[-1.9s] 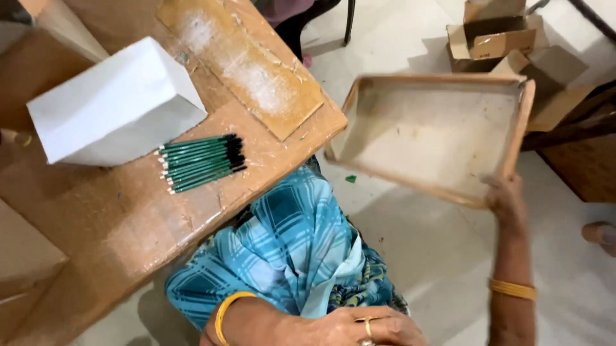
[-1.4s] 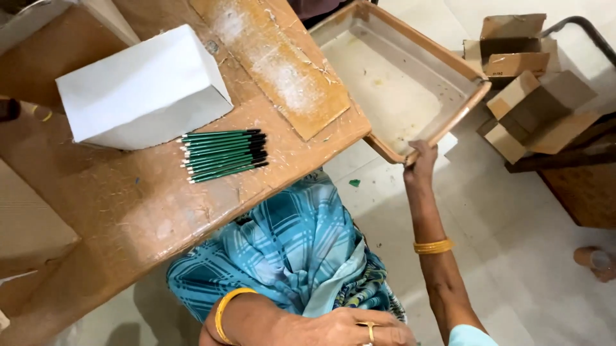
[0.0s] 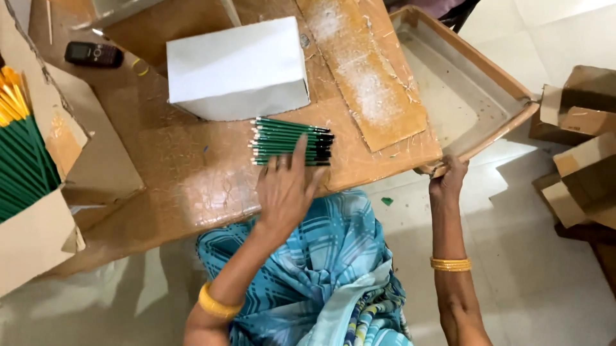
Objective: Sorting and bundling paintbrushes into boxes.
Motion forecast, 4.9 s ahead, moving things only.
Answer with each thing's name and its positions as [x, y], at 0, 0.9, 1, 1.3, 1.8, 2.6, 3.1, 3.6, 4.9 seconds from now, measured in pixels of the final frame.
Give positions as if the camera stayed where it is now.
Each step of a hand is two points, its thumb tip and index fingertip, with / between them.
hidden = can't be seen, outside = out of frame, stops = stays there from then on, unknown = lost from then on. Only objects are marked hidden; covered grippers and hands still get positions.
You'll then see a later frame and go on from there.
shallow brown-rimmed tray: [452, 91] [446, 93] [447, 94] [445, 89] [447, 108] [425, 238] [354, 243] [307, 245] [299, 256]
bunch of green brush handles: [292, 143] [292, 143] [292, 143] [292, 143] [292, 143] [292, 143] [292, 143] [286, 123] [284, 281]
left hand: [323, 168]/[303, 135] [348, 158]/[332, 131] [349, 158]/[333, 131] [349, 159]/[332, 130] [348, 158]/[333, 131] [380, 243]/[359, 199] [273, 279]/[263, 246] [233, 298]/[228, 274] [298, 275]/[300, 271]
right hand: [445, 158]/[457, 146] [438, 153]/[448, 147] [438, 153]/[448, 148] [438, 151]/[451, 142] [450, 168]/[462, 162] [493, 265]/[489, 259] [447, 240]/[443, 221] [309, 133]/[303, 93] [303, 205]/[303, 197]

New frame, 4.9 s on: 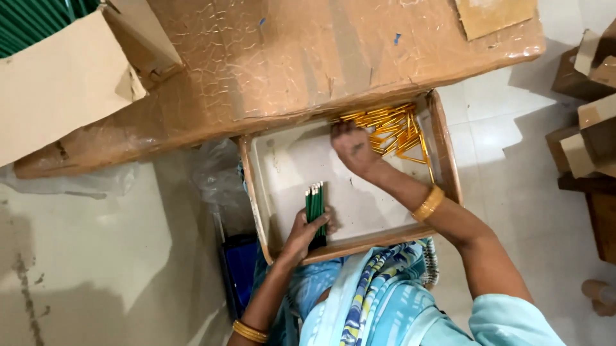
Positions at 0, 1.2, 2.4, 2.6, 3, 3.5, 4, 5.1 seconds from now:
bunch of green brush handles: [316, 213] [316, 203] [312, 208] [295, 214] [292, 208] [294, 206] [307, 218] [300, 213]
green paintbrush with gold tip: hidden [336, 180] [301, 193] stops
green paintbrush with gold tip: hidden hidden [317, 183] [312, 196] [312, 196] [312, 196] [312, 196] hidden
green paintbrush with gold tip: hidden hidden hidden hidden [339, 140] [323, 182] [320, 191] hidden
left hand: [327, 211]/[328, 209] [324, 204]/[323, 197] [314, 207]/[311, 201] [309, 213]/[304, 208] [308, 205]/[309, 194] [310, 202]/[314, 194] [306, 219]/[305, 203] [315, 210]/[316, 200]
right hand: [338, 142]/[339, 133] [343, 167]/[341, 170] [331, 160]/[332, 167] [336, 140]/[327, 128] [333, 145]/[333, 140] [338, 156]/[335, 161] [324, 166]/[327, 170] [330, 169]/[330, 172]

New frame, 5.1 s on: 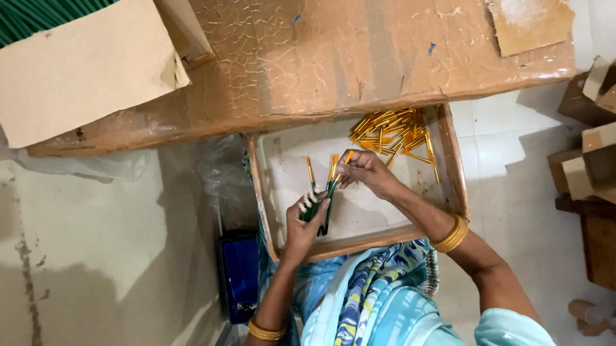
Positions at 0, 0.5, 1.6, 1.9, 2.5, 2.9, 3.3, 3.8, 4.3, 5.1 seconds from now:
bunch of green brush handles: [311, 208] [308, 212] [325, 207] [302, 209] [305, 206] [324, 212] [303, 212] [310, 203] [317, 210] [306, 204]
green paintbrush with gold tip: [337, 179] [329, 193] hidden hidden hidden hidden hidden hidden hidden hidden
green paintbrush with gold tip: hidden hidden [348, 180] [332, 184] stops
green paintbrush with gold tip: hidden hidden hidden hidden [338, 182] [337, 191] [344, 207] stops
left hand: [324, 206]/[325, 196] [319, 214]/[318, 207] [334, 205]/[334, 195] [314, 212]/[314, 202] [323, 207]/[325, 197] [320, 216]/[320, 199] [313, 215]/[314, 213] [326, 202]/[330, 192] [316, 214]/[316, 197] [322, 205]/[326, 194]
right hand: [342, 166]/[341, 169] [354, 134]/[355, 131] [355, 165]/[353, 170] [352, 137]/[353, 130] [347, 161]/[347, 165] [343, 179]/[346, 181] [365, 156]/[359, 145] [356, 164]/[354, 164] [349, 164]/[347, 161] [351, 161]/[348, 163]

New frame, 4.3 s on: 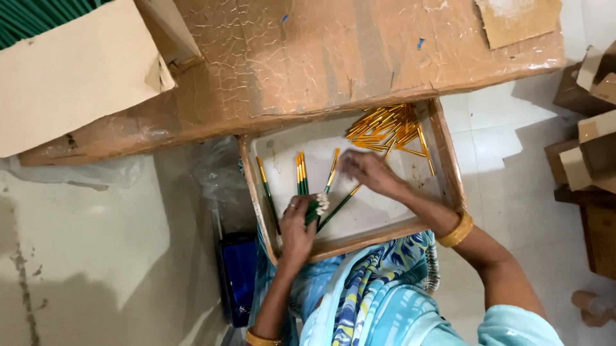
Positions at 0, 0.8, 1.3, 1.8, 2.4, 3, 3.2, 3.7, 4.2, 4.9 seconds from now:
bunch of green brush handles: [315, 209] [304, 203] [308, 208] [301, 207] [305, 206] [301, 213] [298, 213] [308, 202] [322, 208] [306, 203]
green paintbrush with gold tip: hidden hidden hidden [341, 158] [340, 189] [340, 200] [340, 200] hidden hidden hidden
left hand: [313, 212]/[313, 195] [319, 203]/[323, 193] [312, 208]/[308, 198] [317, 208]/[319, 195] [326, 209]/[328, 201] [311, 216]/[311, 209] [312, 211]/[315, 200] [323, 204]/[329, 196] [320, 210]/[317, 198] [320, 204]/[325, 193]
right hand: [346, 162]/[344, 159] [347, 158]/[345, 161] [342, 160]/[340, 152] [343, 159]/[339, 158] [352, 168]/[350, 170] [356, 135]/[350, 126] [359, 130]/[356, 119] [351, 162]/[348, 165] [348, 171]/[344, 170] [346, 161]/[345, 160]

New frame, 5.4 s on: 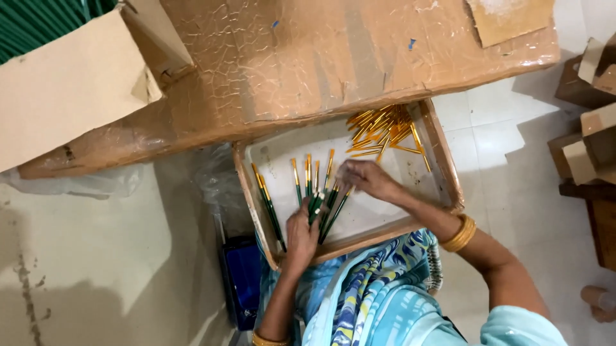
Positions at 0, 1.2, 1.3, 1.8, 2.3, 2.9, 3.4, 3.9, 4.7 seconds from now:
bunch of green brush handles: [316, 206] [307, 204] [307, 204] [299, 211] [307, 204] [305, 213] [300, 207] [312, 205] [308, 209]
left hand: [318, 207]/[316, 193] [326, 206]/[331, 198] [329, 205]/[333, 198] [308, 217]/[310, 208] [323, 207]/[328, 196] [311, 213]/[310, 203] [317, 212]/[319, 196] [320, 204]/[322, 194] [322, 216]/[328, 203]
right hand: [342, 172]/[341, 170] [349, 169]/[348, 171] [347, 171]/[346, 173] [371, 143]/[364, 132] [348, 168]/[345, 170] [361, 159]/[357, 151] [346, 157]/[346, 156] [343, 171]/[339, 172] [354, 168]/[352, 171]

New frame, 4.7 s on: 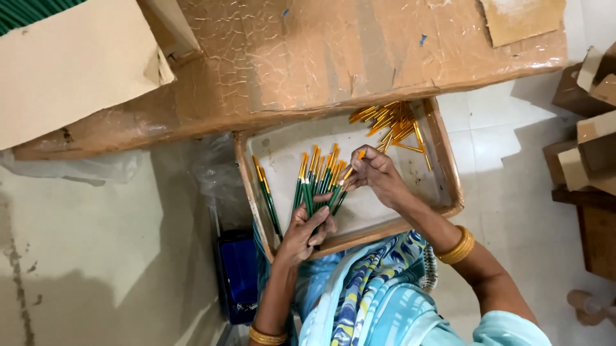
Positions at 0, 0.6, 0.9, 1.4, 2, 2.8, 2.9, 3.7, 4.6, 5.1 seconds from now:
shallow brown-rimmed tray: [347, 177] [347, 177] [347, 177] [347, 177] [347, 177] [347, 177] [347, 177] [347, 177] [341, 195] [338, 200]
bunch of green brush handles: [310, 202] [314, 200] [290, 207] [308, 203] [325, 209] hidden hidden hidden hidden hidden
green paintbrush with gold tip: [342, 183] [339, 185] [333, 212] hidden hidden hidden hidden hidden hidden hidden
green paintbrush with gold tip: hidden hidden hidden [333, 182] [340, 193] hidden hidden hidden hidden hidden
green paintbrush with gold tip: hidden hidden hidden hidden hidden [326, 199] [335, 202] [369, 197] [340, 211] [340, 211]
left hand: [324, 209]/[330, 197] [320, 201]/[323, 192] [301, 209]/[304, 201] [317, 209]/[323, 197] [328, 209]/[329, 195] [326, 206]/[326, 193] [335, 208]/[335, 194] [353, 210]/[358, 201] unknown
right hand: [357, 161]/[355, 165] [350, 167]/[347, 166] [356, 189]/[344, 179] [348, 163]/[345, 165] [356, 172]/[353, 176] [390, 146]/[383, 134] [393, 143]/[396, 136] [379, 182]/[379, 183] [435, 177]/[443, 158] [430, 185]/[435, 166]

